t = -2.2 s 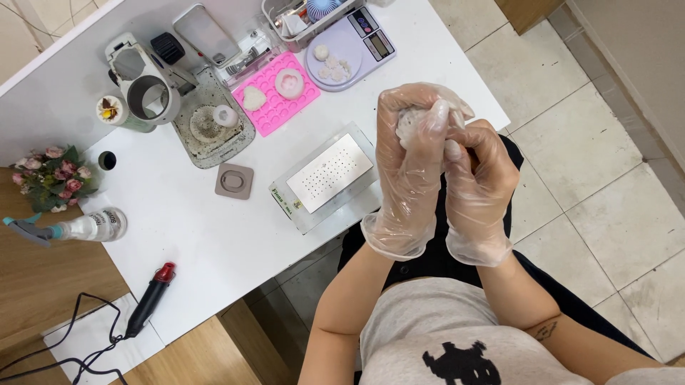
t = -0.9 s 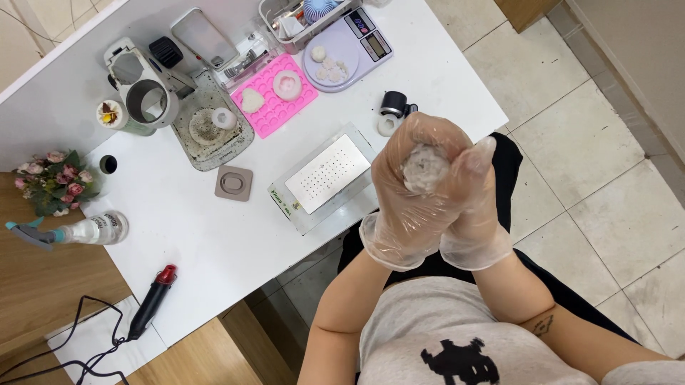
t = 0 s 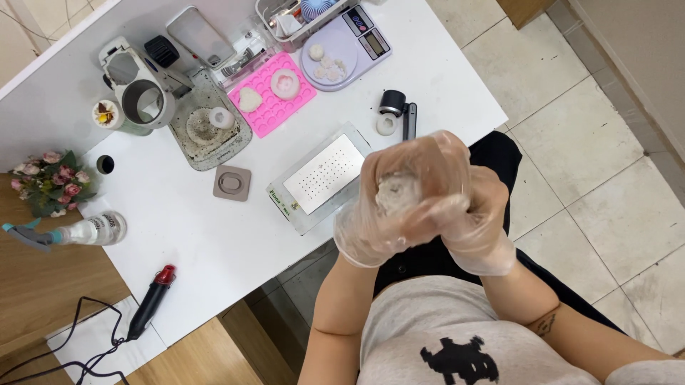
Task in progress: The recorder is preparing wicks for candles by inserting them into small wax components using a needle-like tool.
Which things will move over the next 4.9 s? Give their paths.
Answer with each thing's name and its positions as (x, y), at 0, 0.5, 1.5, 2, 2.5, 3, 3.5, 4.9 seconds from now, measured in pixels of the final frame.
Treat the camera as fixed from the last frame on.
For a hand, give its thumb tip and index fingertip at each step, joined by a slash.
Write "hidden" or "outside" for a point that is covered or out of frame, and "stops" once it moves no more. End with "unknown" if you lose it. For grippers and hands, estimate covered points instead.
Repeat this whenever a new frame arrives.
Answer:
white wax flower candle: (398, 195) (384, 159) (429, 143) (392, 136) (369, 156) (374, 170) (348, 168) (359, 111)
wooden-handled needle tool: hidden hidden hidden hidden (417, 178) (425, 191) (402, 179) (408, 113)
left hand: (435, 182)/(434, 182) (440, 153)/(420, 164) (475, 159)/(449, 170) (424, 131)/(415, 149) (401, 148)/(392, 170) (411, 161)/(398, 184) (380, 153)/(383, 167) (378, 85)/(379, 94)
right hand: (425, 195)/(430, 206) (436, 180)/(422, 201) (471, 165)/(437, 194) (418, 168)/(427, 171) (401, 178)/(407, 188) (406, 198)/(408, 197) (386, 184)/(387, 184) (402, 126)/(400, 129)

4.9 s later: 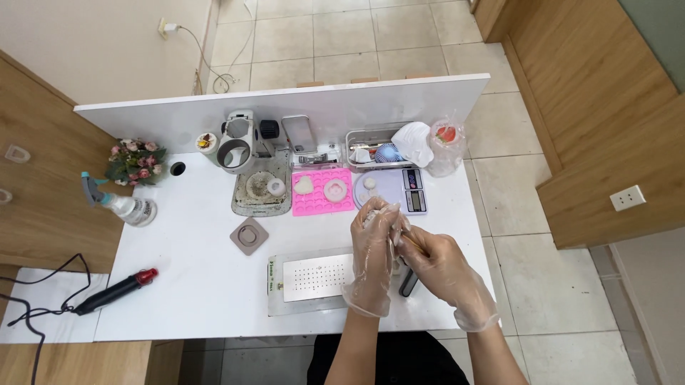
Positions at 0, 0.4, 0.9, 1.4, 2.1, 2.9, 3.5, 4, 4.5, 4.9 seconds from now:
white wax flower candle: (371, 218) (370, 237) (318, 273) (295, 246) (279, 275) (319, 256) (305, 275) (347, 292) (382, 306) (375, 303)
wooden-handled needle tool: (408, 238) (410, 257) (376, 262) (340, 268) (343, 276) (348, 284) (321, 320) (352, 353) (355, 347) (358, 343)
black handheld fan: (409, 281) (409, 281) (409, 281) (409, 281) (409, 281) (409, 281) (412, 260) (421, 257) (378, 276) (396, 268)
left hand: (392, 209)/(391, 214) (391, 228)/(390, 238) (346, 268)/(338, 286) (319, 242)/(314, 259) (299, 261)/(299, 275) (343, 247)/(339, 260) (306, 271)/(298, 291) (365, 309)/(356, 320) (396, 320)/(386, 325) (388, 311)/(386, 312)
right hand: (399, 245)/(398, 247) (397, 259)/(395, 254) (358, 297)/(360, 306) (332, 278)/(339, 285) (311, 297)/(308, 306) (345, 289)/(341, 295) (413, 269)/(428, 250) (427, 262)/(435, 251) (383, 280)/(388, 255) (386, 278)/(391, 244)

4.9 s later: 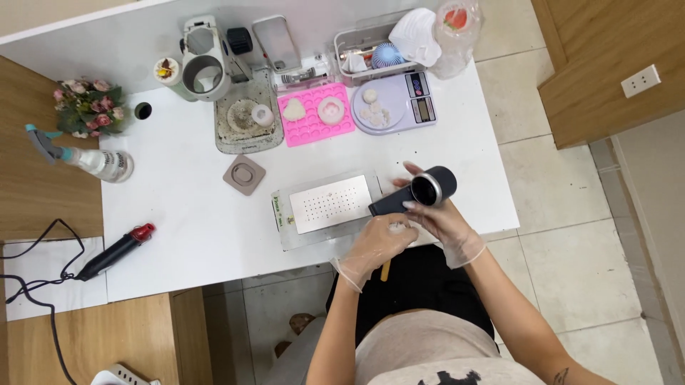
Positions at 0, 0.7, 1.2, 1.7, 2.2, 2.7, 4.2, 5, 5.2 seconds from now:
white wax flower candle: (398, 228) (420, 233) (409, 233) (399, 232) (388, 231) hidden (365, 231) hidden hidden
wooden-handled needle tool: (385, 267) (400, 268) (401, 266) (403, 263) (404, 261) (430, 252) (394, 253) hidden hidden
black handheld fan: (421, 190) (439, 195) (426, 187) (412, 182) (431, 170) (417, 177) (389, 188) (400, 176) (398, 178)
left hand: (414, 233)/(408, 235) (437, 249)/(429, 245) (418, 219)/(414, 209) (401, 218)/(399, 212) (408, 227)/(402, 204) (416, 216)/(419, 198) (370, 215)/(369, 219) (402, 212)/(353, 158) (396, 210)/(338, 160)
right hand: (406, 202)/(405, 167) (420, 210)/(445, 162) (463, 172)/(406, 163) (452, 152)/(401, 166) (478, 146)/(424, 164) (463, 162)/(408, 172) (393, 196)/(384, 163) (438, 151)/(389, 175) (442, 152)/(382, 178)

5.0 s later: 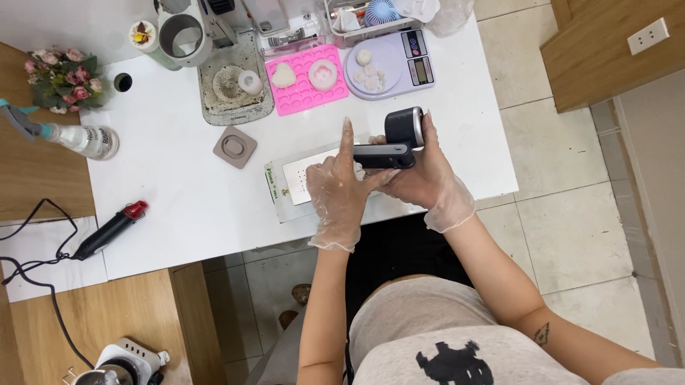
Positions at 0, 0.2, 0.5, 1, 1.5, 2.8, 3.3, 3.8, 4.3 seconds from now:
white wax flower candle: hidden hidden hidden hidden hidden (305, 154) (350, 137) (390, 121) (412, 160)
black handheld fan: (394, 141) (392, 143) (390, 142) (391, 140) (378, 145) (347, 168) (343, 168) (337, 167) (337, 167)
left hand: (397, 179)/(344, 122) (391, 177)/(328, 125) (386, 173)/(329, 130) (383, 171)/(343, 141) (359, 178)/(318, 154) (247, 152)/(312, 110) (389, 125)/(359, 72) (444, 119)/(426, 63) (489, 173)/(456, 152)
right hand: (434, 113)/(382, 140) (438, 113)/(375, 143) (436, 110)/(374, 141) (440, 112)/(375, 138) (402, 133)/(370, 134) (356, 200)/(342, 151) (414, 134)/(388, 113) (415, 152)/(384, 139) (411, 170)/(409, 130)

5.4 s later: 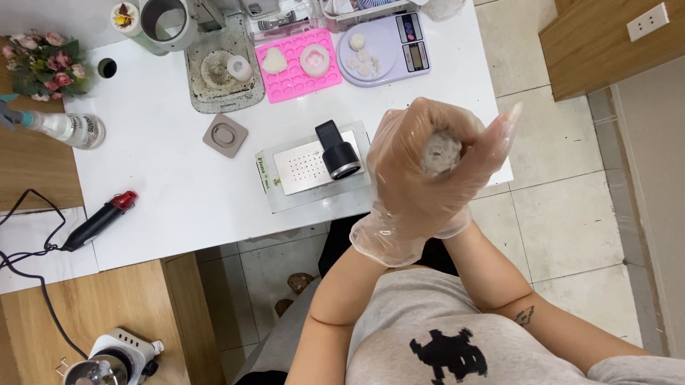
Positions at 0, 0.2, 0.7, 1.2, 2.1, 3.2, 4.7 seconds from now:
white wax flower candle: (439, 153) (408, 148) (411, 153) (339, 121) (255, 99) (189, 81) (203, 144)
wooden-handled needle tool: hidden hidden hidden hidden (399, 107) (307, 89) (245, 124)
left hand: (515, 132)/(481, 138) (488, 132)/(454, 137) (472, 144)/(436, 150) (368, 93)/(360, 120) (189, 86)/(216, 102) (171, 80)/(185, 71) (190, 143)/(201, 136)
right hand: (413, 170)/(405, 133) (380, 176)/(390, 135) (431, 149)/(426, 118) (372, 148)/(374, 172) (411, 114)/(409, 140) (317, 98)/(311, 94) (244, 113)/(254, 124)

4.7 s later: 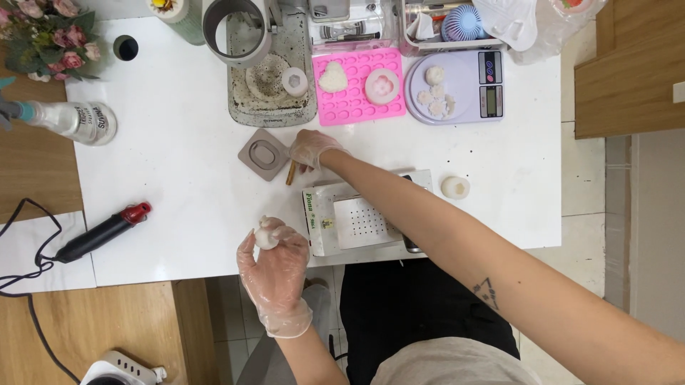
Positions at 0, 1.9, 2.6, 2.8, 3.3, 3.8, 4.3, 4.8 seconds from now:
white wax flower candle: (265, 236) (348, 148) (351, 147) (350, 148) (348, 147) (346, 145) (347, 147) (356, 153)
wooden-handled needle tool: (292, 169) (303, 151) stops
candle wick with metal tab: hidden hidden hidden hidden hidden hidden (385, 12) (467, 80)
left hand: (250, 237)/(261, 222) (336, 148)/(349, 136) (338, 146)/(351, 136) (337, 147)/(350, 137) (336, 146)/(348, 135) (335, 143)/(345, 134) (330, 148)/(346, 135) (345, 142)/(360, 134)
right hand: (290, 151)/(300, 165) outside (383, 31)/(387, 28) (380, 23)/(378, 24) (383, 22)/(378, 19) (382, 28)/(381, 25) (395, 17)/(395, 11) (460, 92)/(451, 88)

